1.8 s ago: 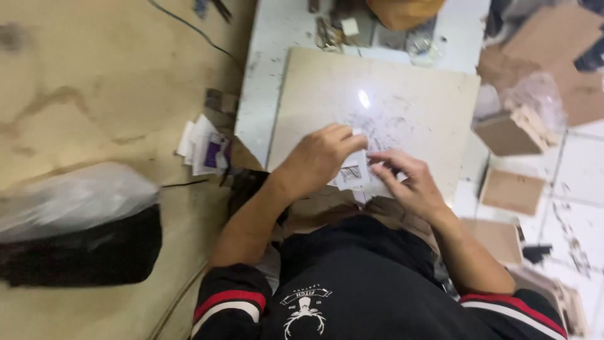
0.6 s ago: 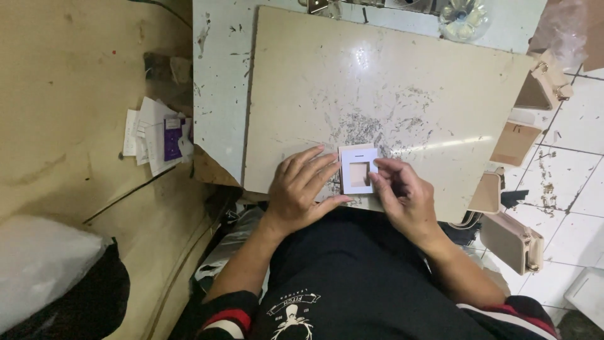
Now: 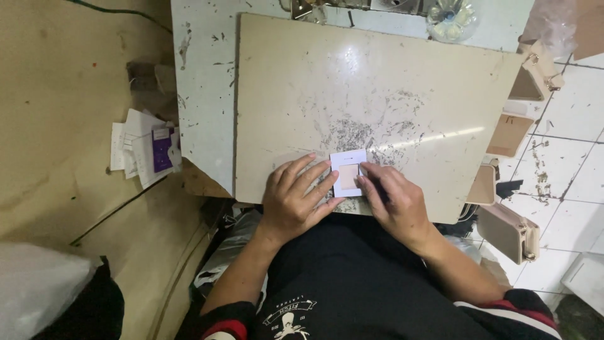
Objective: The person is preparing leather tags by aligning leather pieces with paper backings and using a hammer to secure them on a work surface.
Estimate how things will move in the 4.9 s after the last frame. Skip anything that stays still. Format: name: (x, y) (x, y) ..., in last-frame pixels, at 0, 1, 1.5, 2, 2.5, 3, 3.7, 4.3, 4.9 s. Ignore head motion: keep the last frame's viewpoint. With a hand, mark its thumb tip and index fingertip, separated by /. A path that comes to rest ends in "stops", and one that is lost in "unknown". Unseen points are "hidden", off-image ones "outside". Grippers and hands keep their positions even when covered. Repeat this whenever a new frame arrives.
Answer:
white paper template with window: (349, 173) (397, 172) (396, 158) (387, 159) (389, 161) (406, 158) (352, 172) stops
pale pink leather piece: (348, 176) (351, 172) (352, 175) (362, 184) (362, 186) (356, 175) (351, 175) stops
left hand: (340, 197)/(337, 174) (349, 198)/(336, 160) (342, 196)/(340, 166) (352, 205)/(332, 175) (350, 206)/(329, 176) (350, 196)/(338, 168) (344, 199)/(336, 175) (343, 195)/(341, 174) (343, 193)/(341, 173)
right hand: (360, 178)/(360, 167) (408, 174)/(409, 164) (409, 162)/(412, 147) (400, 164)/(403, 147) (402, 166)/(406, 148) (421, 163)/(427, 147) (364, 178)/(364, 164) stops

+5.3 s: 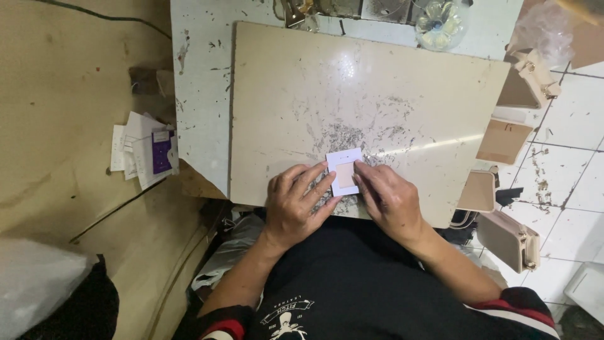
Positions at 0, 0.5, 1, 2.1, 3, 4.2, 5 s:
pale pink leather piece: (345, 175) (345, 175) hidden (342, 192) hidden hidden hidden
left hand: (336, 196)/(334, 176) (338, 198)/(335, 176) (347, 204)/(344, 174) (321, 185)/(331, 167) (187, 197)/(181, 192) (189, 174)/(181, 169) (207, 153)/(210, 149)
right hand: (357, 178)/(354, 167) (360, 180)/(354, 169) (353, 184)/(350, 171) (346, 187)/(343, 172) (358, 179)/(353, 156) (353, 183)/(350, 160) (346, 188)/(345, 166)

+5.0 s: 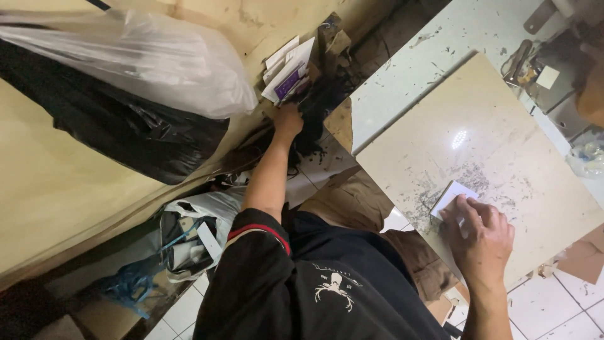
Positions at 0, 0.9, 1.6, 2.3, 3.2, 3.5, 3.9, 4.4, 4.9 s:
white paper template with window: (453, 202) (455, 201) (454, 201) (453, 202) (455, 202) (455, 202) (462, 200) (464, 198) (472, 193)
thin yellow marking pen: hidden hidden hidden hidden hidden hidden hidden (357, 192) (480, 194)
left hand: (299, 111)/(302, 111) (302, 112)/(300, 104) (306, 108)/(307, 115) (306, 93)/(302, 93) (304, 94)/(301, 92) (303, 100)/(302, 98) (295, 99)/(296, 98) (335, 188)/(334, 184) (477, 200)/(472, 202)
right hand: (443, 215)/(459, 198) (444, 215)/(463, 199) (443, 213)/(461, 198) (443, 212)/(461, 198) (446, 217)/(460, 198) (448, 217)/(460, 202) (455, 211)/(468, 197) (456, 206)/(473, 195) (472, 210)/(473, 196)

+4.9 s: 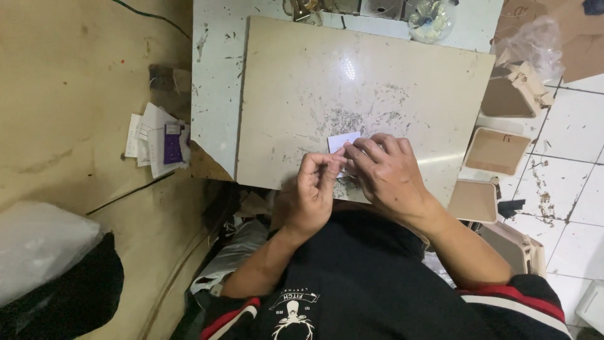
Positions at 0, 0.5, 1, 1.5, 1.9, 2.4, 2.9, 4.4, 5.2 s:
white paper template with window: (343, 147) (345, 147) (343, 148) (342, 146) (342, 146) (340, 148) (354, 159) (406, 96) (407, 100)
pale pink leather piece: hidden hidden hidden hidden hidden hidden (342, 151) (358, 178) (365, 206)
thin yellow marking pen: (338, 153) (378, 142) (420, 130) (354, 135) (359, 137) (358, 136) hidden (388, 128) (404, 150)
left hand: (336, 162)/(338, 164) (342, 160)/(341, 161) (371, 166)/(356, 153) (367, 168)/(355, 150) (370, 165)/(354, 151) (365, 170)/(354, 158) (344, 179)/(320, 138) (352, 185)/(341, 170) (357, 211)/(349, 194)
right hand: (354, 162)/(347, 149) (356, 167)/(357, 168) (396, 134)/(398, 134) (355, 139)/(349, 138) (361, 141)/(352, 144) (360, 140)/(355, 136) (358, 169)/(362, 139) (380, 130)/(386, 113) (384, 138)/(389, 124)

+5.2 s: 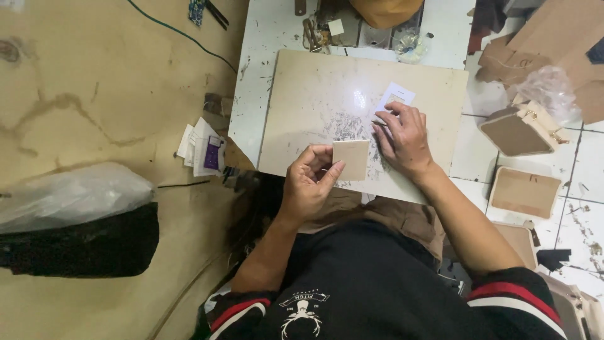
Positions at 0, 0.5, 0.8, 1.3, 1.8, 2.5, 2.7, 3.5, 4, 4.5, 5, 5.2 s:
pale pink leather piece: (350, 160) (348, 187) (357, 163) (348, 160) (354, 149) (357, 151) (356, 148) (358, 144) (359, 142) (353, 144) stops
left hand: (343, 163)/(338, 150) (351, 182)/(351, 147) (333, 168)/(330, 151) (329, 173)/(332, 164) (333, 157)/(338, 148) (329, 131)/(337, 127) (327, 146)/(333, 140) (341, 159)/(341, 148) (341, 159)/(341, 146) (340, 163)/(340, 157) stops
right hand: (375, 126)/(378, 114) (375, 182)/(368, 165) (378, 177)/(375, 170) (373, 175)/(367, 168) (370, 166)/(368, 159) (374, 153)/(374, 136) (372, 151)/(373, 134) (374, 146)/(377, 122) (374, 142)/(374, 120) (354, 127)/(347, 121) (393, 117)/(414, 81) (392, 117)/(404, 77)

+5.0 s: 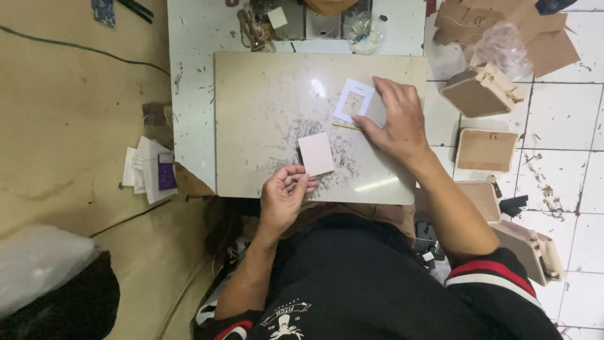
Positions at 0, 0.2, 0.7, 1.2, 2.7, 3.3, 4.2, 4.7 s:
pale pink leather piece: (316, 154) (316, 154) (317, 153) (319, 156) (293, 168) (296, 146) (297, 150) (308, 156)
left hand: (307, 176)/(305, 169) (306, 175)/(304, 168) (308, 174)/(304, 168) (312, 176)/(306, 171) (271, 197)/(268, 193) (296, 114)/(293, 108) (275, 145)/(276, 140) (229, 252)/(233, 234)
right hand: (357, 119)/(375, 78) (356, 117)/(364, 74) (355, 114)/(352, 70) (354, 88)/(347, 67) (287, 181)/(282, 152) (288, 162)/(285, 131) (289, 167)/(286, 138) (296, 171)/(297, 136)

